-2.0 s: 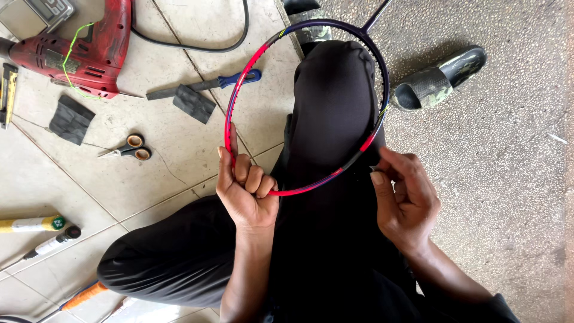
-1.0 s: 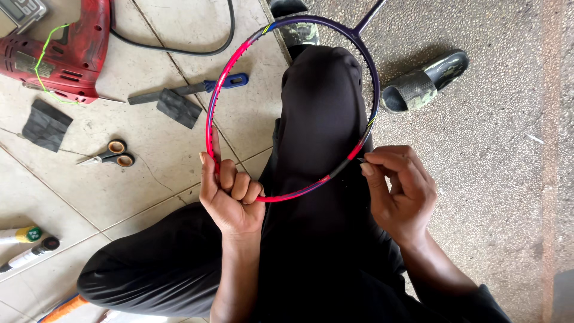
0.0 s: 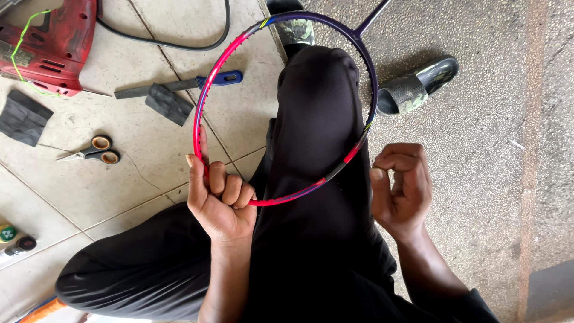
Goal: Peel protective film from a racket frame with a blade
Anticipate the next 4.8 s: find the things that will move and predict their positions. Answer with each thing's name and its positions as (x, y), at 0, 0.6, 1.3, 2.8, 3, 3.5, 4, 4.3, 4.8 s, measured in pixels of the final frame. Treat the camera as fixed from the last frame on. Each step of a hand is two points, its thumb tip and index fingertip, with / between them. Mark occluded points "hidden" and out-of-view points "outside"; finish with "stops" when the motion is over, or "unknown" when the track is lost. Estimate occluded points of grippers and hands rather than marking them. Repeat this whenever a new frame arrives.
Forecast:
pink and purple badminton racket: (287, 109) (284, 110) (282, 106) (278, 104) (279, 105) (276, 103) (285, 109) (282, 104) (282, 103)
small metal blade: (371, 167) (377, 155) (349, 163) (346, 162) (344, 162) (344, 160) (344, 161) (357, 163) (348, 163)
left hand: (190, 159)/(199, 137) (186, 162)/(196, 142) (175, 165)/(198, 177) (173, 168)/(196, 163) (179, 171)/(187, 139) (175, 176)/(180, 134) (197, 226)/(184, 180) (177, 174)/(182, 137) (179, 175)/(186, 143)
right hand: (377, 162)/(380, 165) (384, 154)/(383, 154) (351, 163)/(355, 163) (348, 163)/(352, 164) (348, 162)/(351, 165) (350, 158)/(349, 162) (358, 163)/(350, 165) (361, 167)/(362, 163) (353, 167)/(355, 158)

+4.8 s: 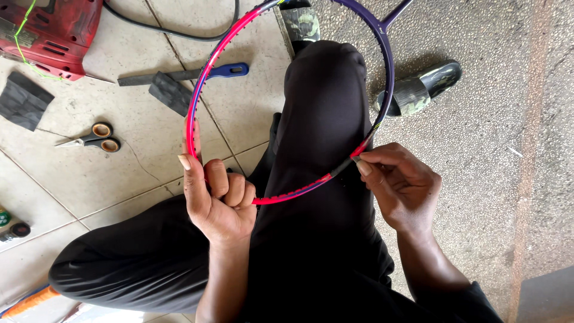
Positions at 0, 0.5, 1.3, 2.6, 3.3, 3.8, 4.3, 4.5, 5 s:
pink and purple badminton racket: (291, 97) (291, 98) (291, 98) (293, 99) (292, 99) (300, 102) (314, 110) (319, 112) (307, 103)
left hand: (185, 164)/(194, 133) (184, 164)/(189, 123) (186, 155)/(193, 125) (188, 152)/(199, 128) (184, 175)/(183, 129) (191, 201)/(184, 150) (210, 219)/(198, 175) (214, 227)/(201, 185) (202, 211)/(191, 165)

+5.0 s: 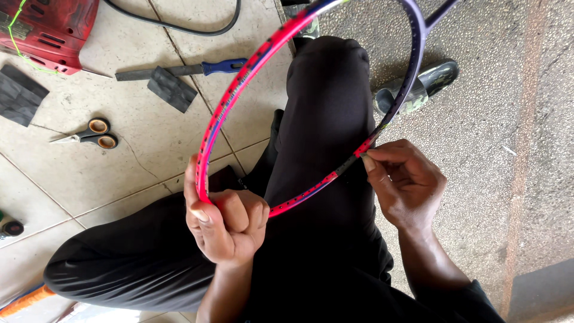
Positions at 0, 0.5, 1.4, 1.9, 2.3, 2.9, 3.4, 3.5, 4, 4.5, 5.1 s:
pink and purple badminton racket: (311, 100) (300, 94) (304, 95) (300, 93) (297, 91) (305, 97) (296, 97) (295, 97) (395, 193) (410, 211) (420, 207)
small metal blade: (363, 154) (359, 157) (360, 156) (364, 153) (364, 151) (356, 157) hidden hidden hidden (368, 148) (346, 147)
left hand: (205, 209)/(193, 162) (187, 176)/(186, 130) (204, 134)/(216, 123) (198, 143)/(207, 121) (197, 163)/(199, 133) (193, 189)/(188, 138) (190, 165)/(191, 122) (189, 157)/(195, 119) outside/(308, 302) (353, 279)/(386, 298) (377, 293)/(344, 289)
right hand: (365, 159)/(370, 156) (363, 161)/(368, 158) (363, 159)/(367, 154) (370, 156)/(372, 151) (367, 154)/(371, 149) (361, 160)/(364, 155) (378, 176)/(372, 180) (387, 193)/(382, 199) (405, 180)/(403, 181) (375, 154)/(376, 143) (352, 147)/(351, 147)

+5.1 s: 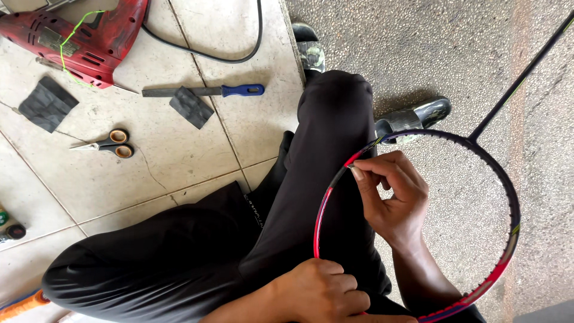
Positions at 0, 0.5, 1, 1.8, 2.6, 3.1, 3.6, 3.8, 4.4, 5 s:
small metal blade: (351, 166) (352, 164) (348, 166) (348, 163) (349, 174) (358, 199) (357, 194) (356, 192) (354, 187) (355, 173)
left hand: (376, 307)/(344, 303) (378, 314)/(353, 303) (378, 314)/(354, 302) (373, 295)/(415, 312) (366, 295)/(413, 315) (365, 294)/(411, 314) (366, 297)/(382, 306) (365, 297)/(400, 310) (363, 298)/(409, 315) (357, 292)/(409, 315)
right hand: (356, 166)/(355, 166) (358, 163)/(357, 163) (354, 165)/(352, 165) (353, 162)/(350, 163) (356, 176)/(355, 172) (367, 191)/(364, 198) (359, 186)/(354, 194) (367, 186)/(363, 193) (362, 184)/(361, 183) (392, 169)/(387, 170)

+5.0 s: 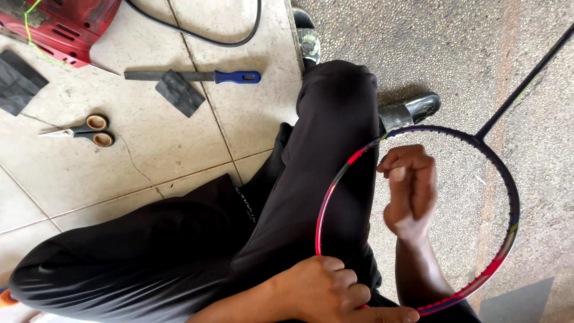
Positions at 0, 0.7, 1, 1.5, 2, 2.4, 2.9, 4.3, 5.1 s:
pink and purple badminton racket: (418, 222) (430, 227) (432, 228) (434, 228) (427, 226) (421, 222) (423, 222) (440, 228) (431, 232)
small metal blade: (361, 172) (362, 155) (359, 159) (363, 154) (361, 157) (360, 158) (361, 156) (357, 159) (384, 159)
left hand: (356, 291)/(409, 314) (374, 312)/(351, 305) (376, 316)/(354, 307) (375, 318)/(356, 308) (360, 297)/(376, 308) (362, 297)/(415, 317) (361, 295)/(415, 317) (375, 322)/(360, 311) outside/(345, 311)
right hand: (399, 168)/(394, 169) (367, 160)/(368, 159) (364, 160)/(366, 161) (367, 157)/(368, 158) (365, 158)/(366, 161) (364, 159)/(365, 162) (366, 157)/(366, 161) (360, 159)/(360, 166) (387, 166)/(392, 143)

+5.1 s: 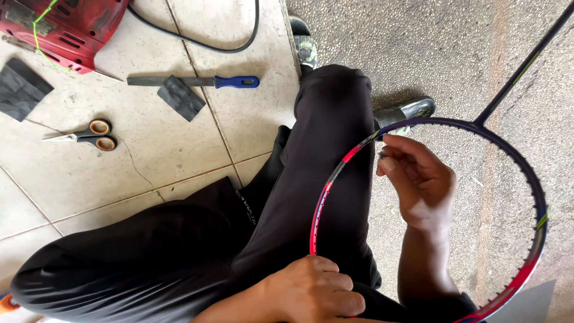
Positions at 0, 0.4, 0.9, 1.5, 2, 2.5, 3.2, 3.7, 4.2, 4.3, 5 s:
pink and purple badminton racket: (429, 224) (405, 239) (293, 216) (111, 223) (107, 200) (114, 216) (110, 222) (113, 222) (115, 218) (111, 222) (111, 223)
small metal blade: (381, 155) hidden hidden hidden (127, 192) hidden hidden hidden hidden hidden hidden
left hand: (367, 315)/(347, 304) (341, 301)/outside (212, 172)/(209, 125) (65, 223)/(60, 197) (77, 179)/(77, 162) (114, 209)/(110, 194) (119, 218)/(122, 205) (119, 221)/(129, 207) (126, 217)/(133, 216) (116, 220)/(126, 217) (108, 219)/(121, 220)
right hand: (384, 162)/(388, 139) (503, 154)/(512, 152) (422, 187)/(418, 180) (183, 203)/(166, 205) (141, 189)/(103, 163) (138, 212)/(132, 218) (148, 227)/(149, 230) (158, 227)/(163, 229) (136, 225)/(145, 236) (142, 219)/(153, 228) (151, 209)/(159, 220)

